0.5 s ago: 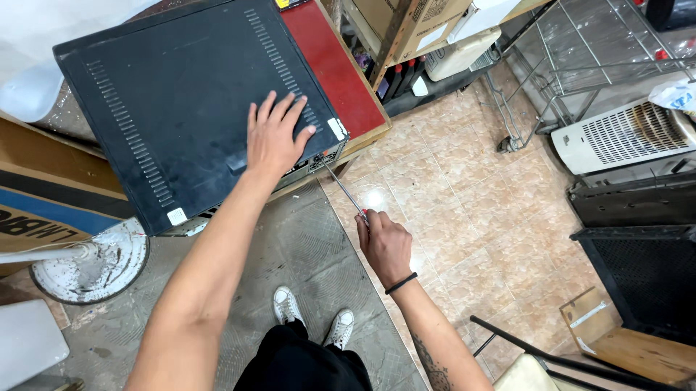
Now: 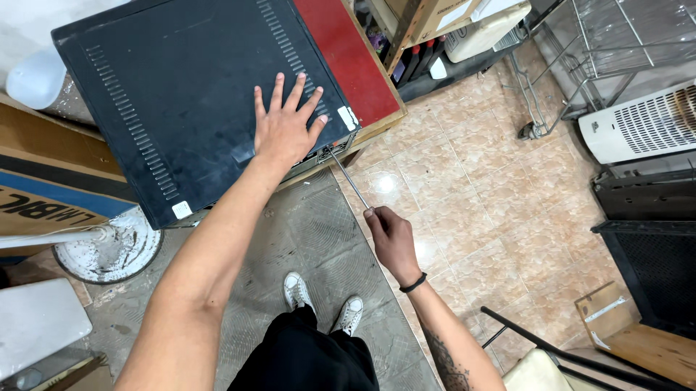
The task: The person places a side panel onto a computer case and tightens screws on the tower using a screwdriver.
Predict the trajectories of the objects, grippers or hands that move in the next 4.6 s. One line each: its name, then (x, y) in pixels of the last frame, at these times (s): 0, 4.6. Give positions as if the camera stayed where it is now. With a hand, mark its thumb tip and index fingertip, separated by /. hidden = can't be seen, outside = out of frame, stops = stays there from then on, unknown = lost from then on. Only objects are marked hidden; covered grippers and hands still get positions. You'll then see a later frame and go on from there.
red-handled screwdriver: (359, 195) (344, 76)
right hand: (367, 211)/(369, 225) outside

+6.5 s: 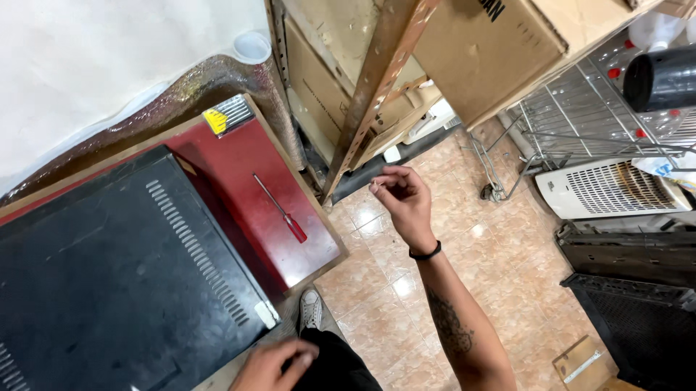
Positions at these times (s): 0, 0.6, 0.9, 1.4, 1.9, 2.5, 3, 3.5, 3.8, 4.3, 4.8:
red-handled screwdriver: (281, 209) (281, 209) (277, 200) (277, 222) (247, 330) outside outside outside outside outside outside
small metal screw: (374, 186) (274, 254) (226, 252) (189, 260) (152, 332) outside outside outside outside outside outside
right hand: (373, 187)/(382, 171) (278, 252)/(272, 224) (279, 227)/(293, 208) (287, 256)/(281, 258) (262, 375)/(255, 365) outside outside outside outside outside outside

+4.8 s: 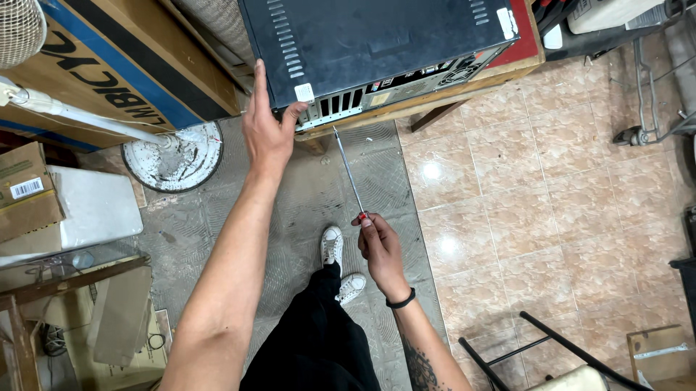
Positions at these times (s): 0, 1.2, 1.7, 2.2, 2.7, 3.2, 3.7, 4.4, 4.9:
red-handled screwdriver: (357, 195) (342, 175) (341, 175) (341, 173) (338, 173) (340, 173) stops
left hand: (306, 99)/(258, 63) (307, 30)/outside (308, 29)/outside (309, 30)/outside (282, 43)/(244, 24) (337, 131)/(350, 131) (308, 32)/outside (311, 41)/(282, 8) (333, 130)/(350, 126)
right hand: (366, 220)/(353, 227) (351, 199)/(338, 207) (349, 198)/(335, 207) (349, 197)/(333, 207) (349, 193)/(335, 202) (337, 209)/(348, 189) (343, 200)/(348, 186) (352, 193)/(341, 204) (357, 186)/(340, 196)

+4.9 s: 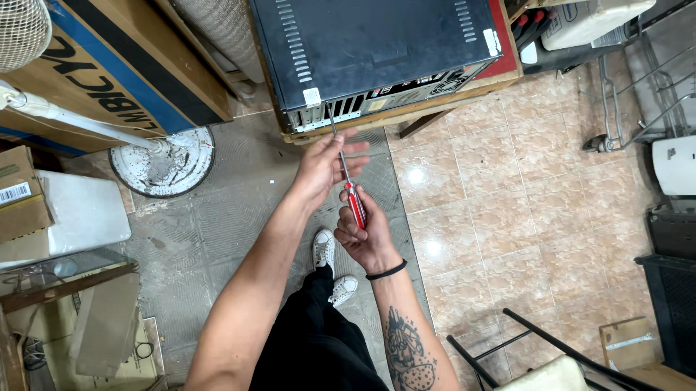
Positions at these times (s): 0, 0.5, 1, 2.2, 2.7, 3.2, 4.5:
left hand: (335, 133)/(350, 129) (343, 135)/(352, 133) (306, 68)/(268, 37) (340, 133)/(350, 130) (305, 50)/(262, 21) (304, 57)/(263, 28) (299, 70)/(274, 49)
right hand: (358, 185)/(343, 195) (341, 211)/(356, 190) (359, 193)/(337, 198) (338, 210)/(356, 184) (343, 197)/(350, 190) (339, 200)/(347, 201) (343, 206)/(354, 193)

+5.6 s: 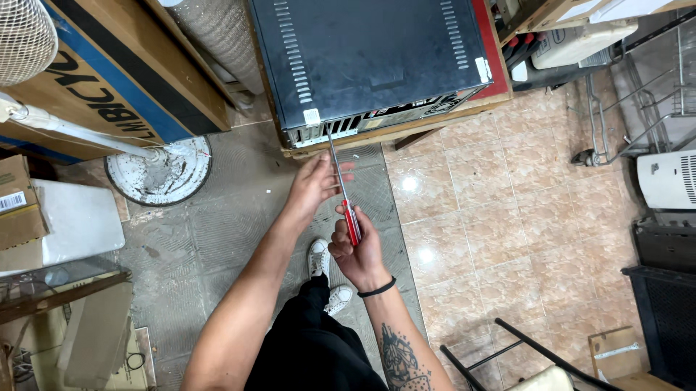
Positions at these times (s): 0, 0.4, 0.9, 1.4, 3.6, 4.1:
red-handled screwdriver: (343, 189) (343, 189) (337, 182) (328, 185) (471, 29) (471, 2)
left hand: (324, 153)/(333, 146) (335, 152)/(344, 149) (331, 139)/(333, 141) (289, 84)/(260, 70) (324, 258)/(317, 265) (248, 174)/(235, 175)
right hand: (357, 207)/(337, 206) (342, 226)/(352, 209) (351, 205)/(333, 202) (327, 209)/(331, 206) (462, 63)/(464, 62) (459, 78)/(452, 81)

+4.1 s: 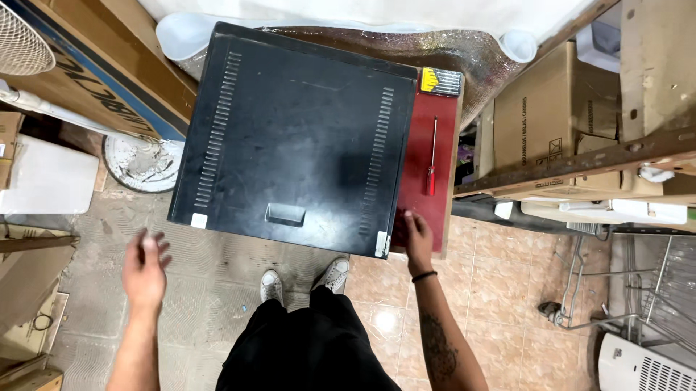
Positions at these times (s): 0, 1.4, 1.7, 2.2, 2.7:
black computer tower case: (296, 141) (362, 128) (347, 126) (345, 112) (328, 107)
left hand: (148, 238)/(145, 229) (277, 158)/(274, 155) (286, 145)/(289, 117) (259, 132)/(272, 107) (234, 146)/(253, 133)
right hand: (407, 213)/(404, 210) (326, 206)/(357, 144) (384, 196)/(421, 148) (400, 170)/(407, 136) (379, 179)/(367, 163)

